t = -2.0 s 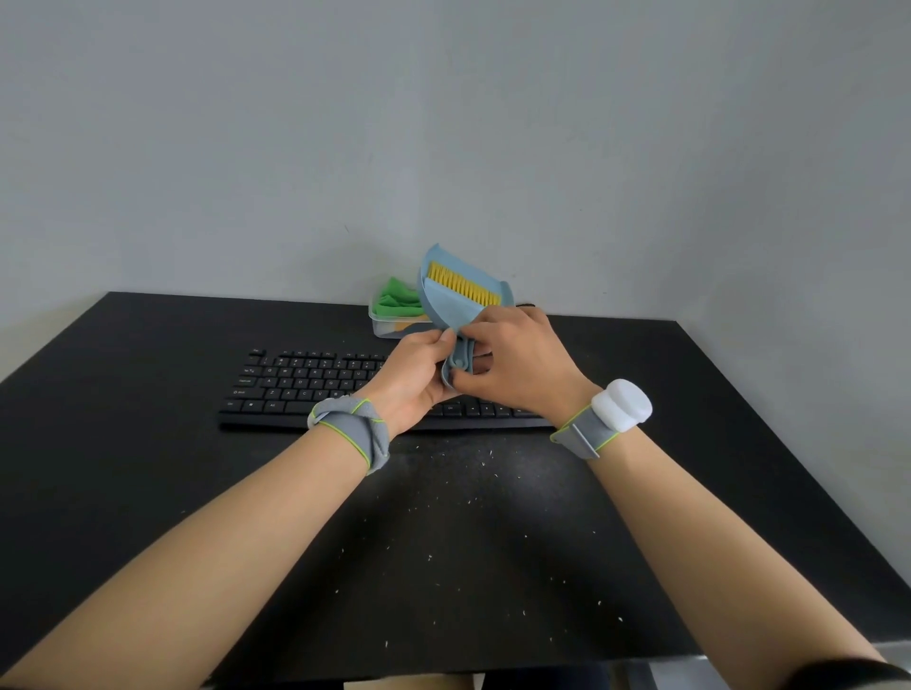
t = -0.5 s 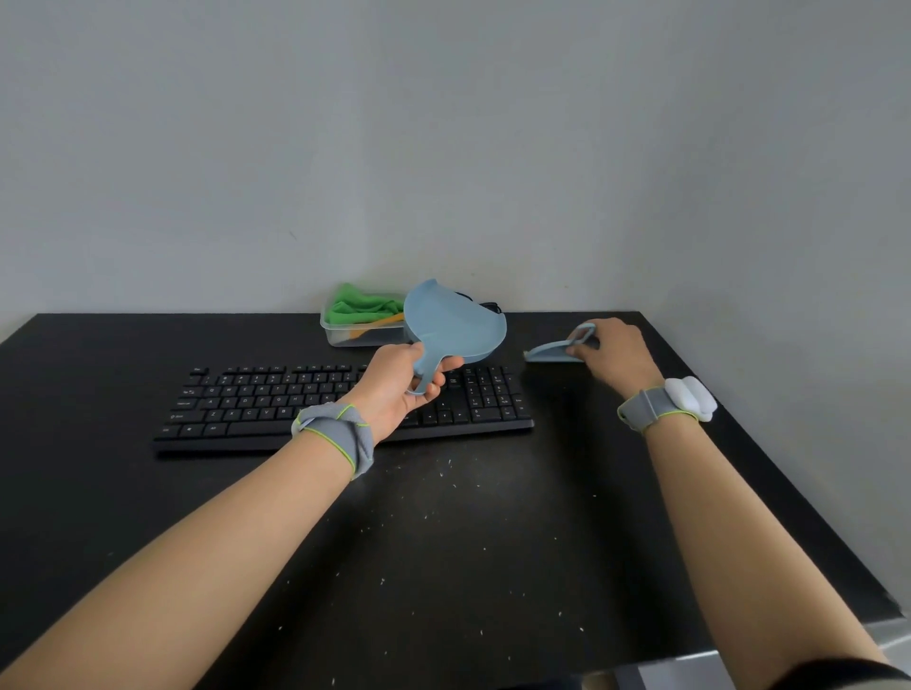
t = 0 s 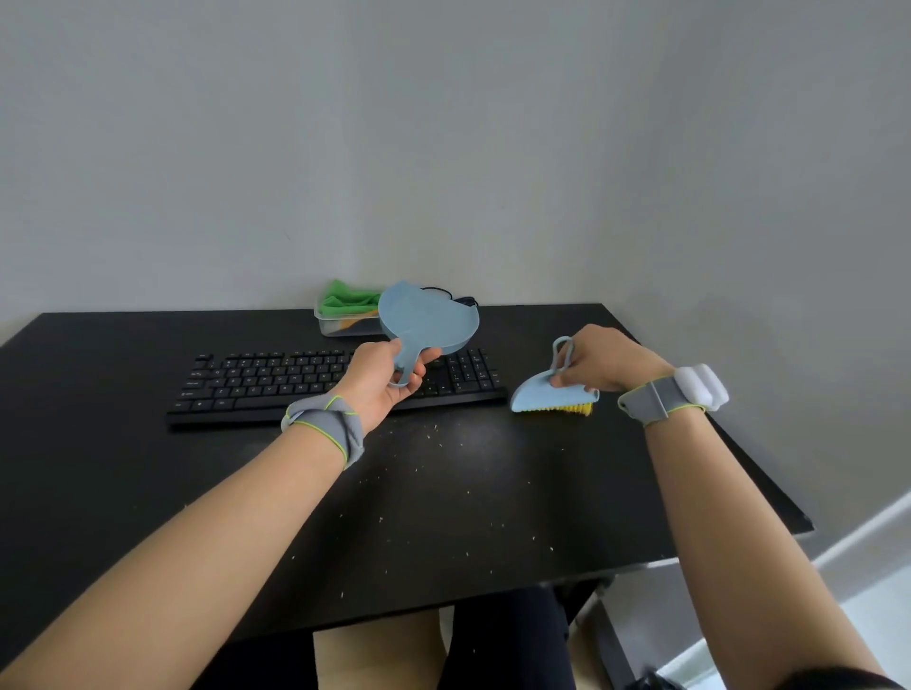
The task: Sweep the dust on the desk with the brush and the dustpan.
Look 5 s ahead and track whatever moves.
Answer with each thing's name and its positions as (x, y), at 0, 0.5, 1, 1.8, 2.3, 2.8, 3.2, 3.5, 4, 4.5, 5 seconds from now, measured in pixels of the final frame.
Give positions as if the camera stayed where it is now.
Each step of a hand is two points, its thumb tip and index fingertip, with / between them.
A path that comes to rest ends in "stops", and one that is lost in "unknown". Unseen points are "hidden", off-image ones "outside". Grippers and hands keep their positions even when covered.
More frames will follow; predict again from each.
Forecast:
light blue dustpan: (426, 320) (374, 323) (310, 335) (306, 313) (293, 315) (243, 332) (190, 349) (146, 368) (70, 389) (9, 412) (47, 409)
small blue brush with yellow bristles: (552, 391) (455, 387) (436, 389) (427, 356) (401, 385) (349, 383) (302, 412) (254, 406) (218, 429) (170, 500) (127, 540)
left hand: (398, 347)/(420, 346) (348, 353)/(370, 350) (282, 367)/(299, 365) (282, 343)/(298, 339) (268, 350)/(286, 344) (225, 371)/(243, 363) (172, 393)/(189, 385) (122, 413)/(146, 402) (41, 443)/(74, 428) outside/(21, 448) (33, 463)/(59, 444)
right hand: (552, 380)/(560, 377) (458, 379)/(476, 382) (439, 374)/(455, 380) (434, 347)/(446, 353) (410, 372)/(430, 377) (362, 382)/(379, 383) (315, 403)/(342, 405) (270, 404)/(295, 402) (226, 410)/(264, 407) (202, 466)/(176, 471) (174, 495)/(133, 508)

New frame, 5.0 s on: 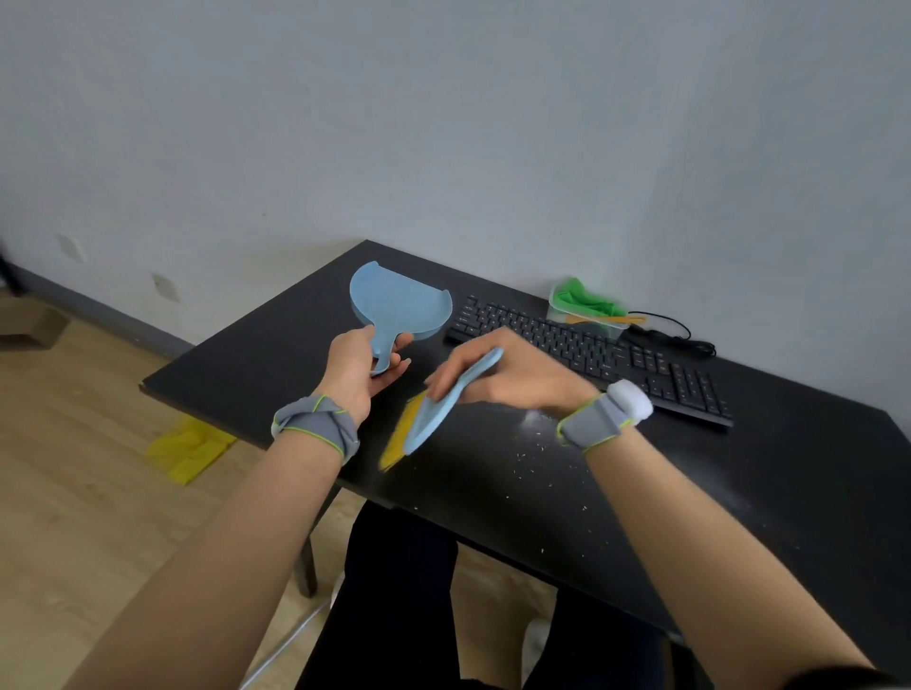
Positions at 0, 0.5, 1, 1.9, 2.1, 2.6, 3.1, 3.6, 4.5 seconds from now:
light blue dustpan: (397, 304) (418, 321) (447, 328) (494, 342) (510, 345) (551, 350) (578, 355) (587, 365) (603, 371)
small blue brush with yellow bristles: (426, 417) (517, 427) (554, 401) (626, 428) (569, 396) (647, 423) (700, 441) (760, 454) (793, 465)
left hand: (376, 337)/(394, 331) (394, 351)/(411, 345) (421, 358)/(440, 355) (467, 369)/(484, 365) (480, 372)/(499, 369) (522, 374)/(541, 374) (549, 375)/(567, 378) (558, 385)/(575, 387) (572, 391)/(590, 394)
right hand: (460, 401)/(437, 396) (547, 395)/(523, 404) (589, 378)/(568, 379) (668, 399)/(634, 401) (623, 393)/(588, 389) (672, 430)/(668, 417) (715, 442)/(735, 456) (775, 449)/(786, 465) (801, 454)/(814, 484)

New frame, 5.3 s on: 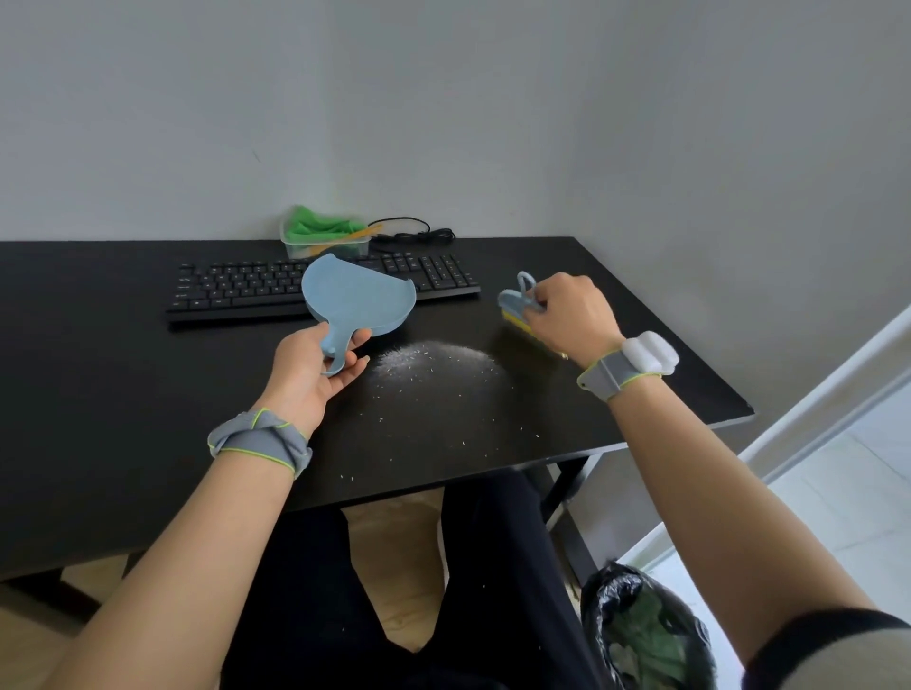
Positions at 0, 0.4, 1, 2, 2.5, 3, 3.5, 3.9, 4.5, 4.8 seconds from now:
light blue dustpan: (356, 299) (355, 304) (329, 328) (305, 332) (298, 337) (288, 336) (275, 339) (270, 342) (283, 343) (292, 338)
small blue brush with yellow bristles: (520, 309) (540, 343) (541, 388) (435, 372) (462, 368) (419, 364) (426, 349) (438, 358) (436, 318) (424, 356)
left hand: (335, 329)/(354, 324) (332, 339)/(351, 332) (303, 367)/(325, 358) (281, 371)/(303, 360) (274, 379)/(297, 367) (268, 376)/(292, 364) (256, 382)/(277, 362) (258, 386)/(279, 368) (272, 386)/(295, 369) (277, 384)/(299, 364)
right hand: (528, 304)/(535, 315) (535, 312)/(551, 327) (537, 358)/(538, 358) (452, 353)/(461, 364) (472, 351)/(487, 355) (430, 347)/(448, 355) (443, 333)/(456, 346) (455, 334)/(470, 345) (445, 300)/(452, 307) (435, 329)/(444, 333)

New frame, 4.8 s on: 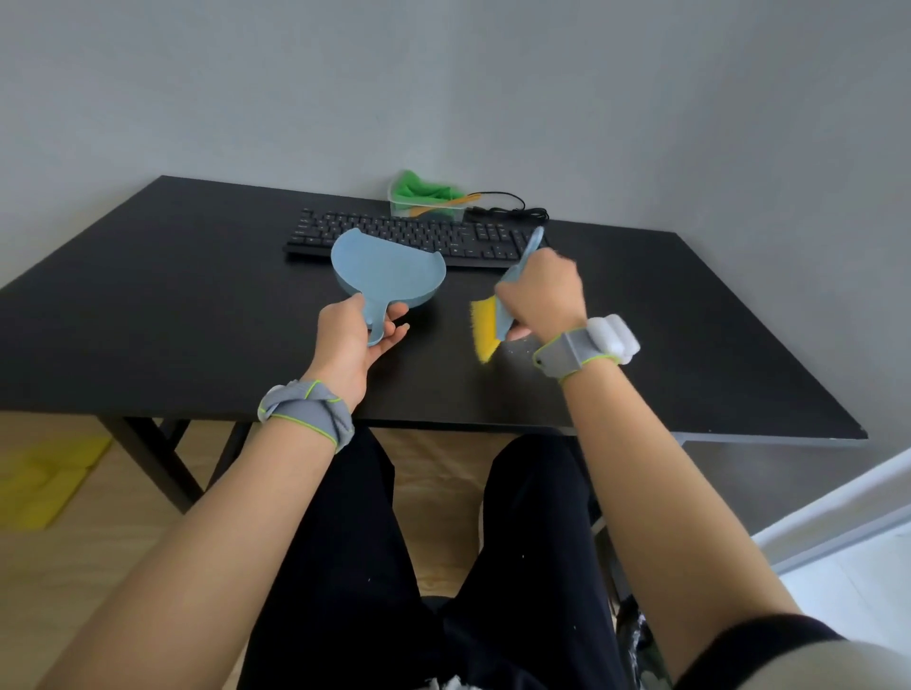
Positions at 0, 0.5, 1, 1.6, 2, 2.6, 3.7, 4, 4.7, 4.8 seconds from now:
light blue dustpan: (386, 272) (394, 279) (403, 284) (436, 320) (505, 390) (556, 520) (511, 481) stops
small blue brush with yellow bristles: (501, 309) (552, 263) (525, 279) (547, 309) (571, 295) (593, 302) (535, 309) (541, 291) (531, 304) (515, 339)
left hand: (367, 310)/(387, 297) (365, 302)/(391, 302) (374, 306)/(396, 307) (403, 332)/(418, 340) (451, 394)/(469, 407) (494, 500)/(502, 524) (463, 483)/(477, 498) (473, 501)/(492, 514) (487, 505)/(508, 516) (490, 504)/(511, 516)
right hand: (516, 285)/(525, 289) (568, 252)/(576, 267) (540, 277)/(551, 288) (565, 310)/(580, 316) (591, 294)/(596, 291) (611, 298)/(606, 284) (555, 315)/(553, 319) (556, 289)/(571, 305) (544, 301)/(539, 290) (530, 338)/(530, 330)

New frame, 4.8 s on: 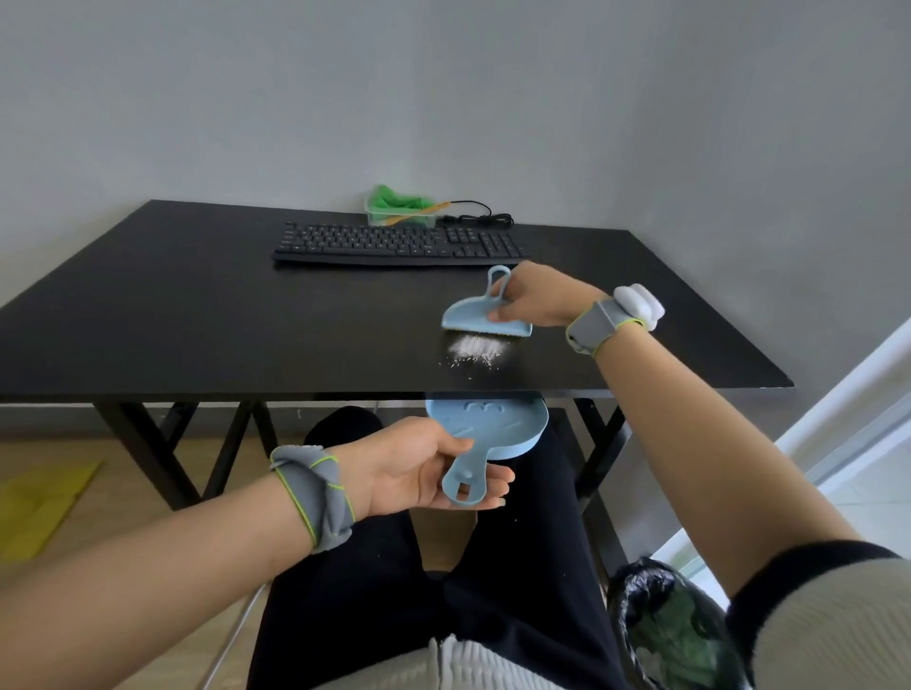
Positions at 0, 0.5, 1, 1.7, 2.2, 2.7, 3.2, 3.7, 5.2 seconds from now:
light blue dustpan: (485, 427) (486, 424) (479, 422) (481, 422) (481, 422) (477, 421) (467, 422) (473, 424) (503, 432)
small blue brush with yellow bristles: (484, 314) (482, 329) (483, 349) (484, 337) (485, 339) (469, 321) (469, 353) (507, 268) (518, 365)
left hand: (468, 449)/(488, 462) (469, 445)/(490, 453) (464, 444)/(487, 454) (467, 442)/(488, 453) (467, 441)/(485, 449) (463, 440)/(484, 450) (455, 438)/(477, 448) (459, 442)/(480, 453) (490, 455)/(507, 459)
right hand: (495, 311)/(496, 306) (491, 315)/(495, 312) (494, 340)/(499, 340) (493, 331)/(489, 323) (489, 327)/(492, 327) (487, 327)/(478, 314) (491, 356)/(478, 342) (528, 274)/(526, 276) (535, 358)/(526, 352)

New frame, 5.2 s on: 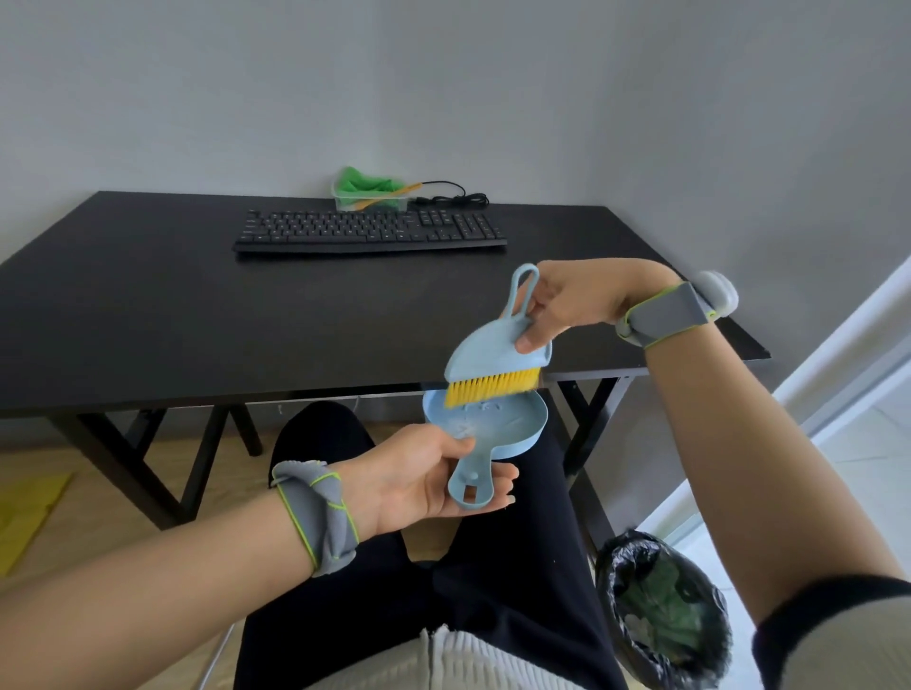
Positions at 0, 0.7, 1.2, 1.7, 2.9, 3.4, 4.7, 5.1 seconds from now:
light blue dustpan: (484, 423) (598, 425) (713, 454) (767, 545) (710, 570) (705, 559) (707, 537) (734, 513)
small blue brush with yellow bristles: (497, 353) (631, 294) (746, 352) (807, 487) (736, 558) (739, 551) (748, 554) (787, 515)
left hand: (471, 447)/(489, 450) (574, 446)/(591, 457) (686, 473)/(703, 491) (739, 544)/(750, 561) (698, 571)/(692, 592) (692, 563)/(691, 573) (692, 539)/(692, 549) (721, 519)/(720, 529)
right hand: (513, 344)/(505, 338) (658, 302)/(649, 287) (777, 368)/(770, 358) (837, 496)/(831, 496) (751, 567)/(758, 562) (758, 560)/(762, 558) (771, 565)/(767, 558) (823, 537)/(812, 526)

